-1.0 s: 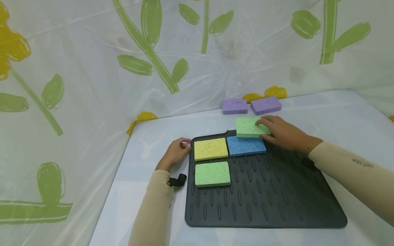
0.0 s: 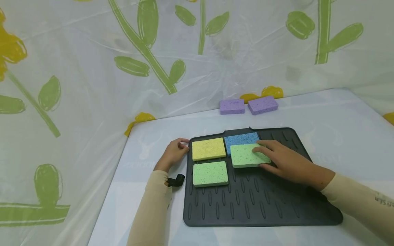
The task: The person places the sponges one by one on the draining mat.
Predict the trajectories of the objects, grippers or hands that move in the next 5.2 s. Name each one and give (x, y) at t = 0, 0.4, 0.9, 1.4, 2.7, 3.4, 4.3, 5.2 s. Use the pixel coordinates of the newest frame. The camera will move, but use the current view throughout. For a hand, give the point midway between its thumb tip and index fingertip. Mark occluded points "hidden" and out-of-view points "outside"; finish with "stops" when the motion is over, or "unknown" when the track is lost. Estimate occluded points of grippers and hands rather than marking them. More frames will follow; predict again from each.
green sponge: (250, 155) (249, 163) (249, 169) stops
right hand: (256, 159) (256, 167) (255, 173) (254, 174) (250, 151) (247, 131) (254, 119) (263, 113)

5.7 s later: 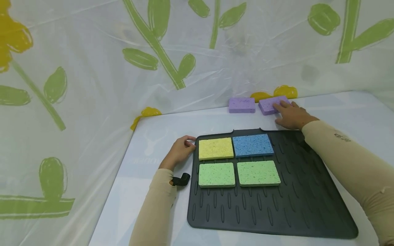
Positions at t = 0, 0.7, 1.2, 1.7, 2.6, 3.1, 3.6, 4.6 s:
purple sponge: (275, 105) (274, 106) (278, 113) (282, 115) (289, 123) (291, 133) (291, 140) (289, 140)
right hand: (276, 113) (273, 111) (277, 116) (281, 119) (288, 128) (292, 138) (293, 145) (290, 145)

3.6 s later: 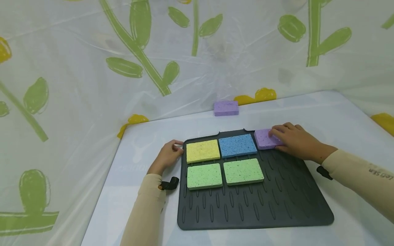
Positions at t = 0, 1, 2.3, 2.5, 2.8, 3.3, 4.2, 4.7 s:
right hand: (273, 143) (271, 143) (245, 129) (242, 126) (236, 121) (229, 114) (231, 113) (232, 117)

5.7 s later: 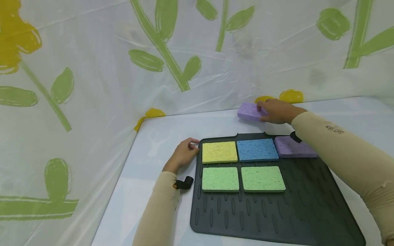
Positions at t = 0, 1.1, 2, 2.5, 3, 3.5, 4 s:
purple sponge: (252, 112) (269, 119) (297, 140) (299, 154) (305, 164) (307, 170) (307, 175)
right hand: (259, 117) (278, 126) (307, 149) (311, 163) (316, 172) (319, 178) (319, 180)

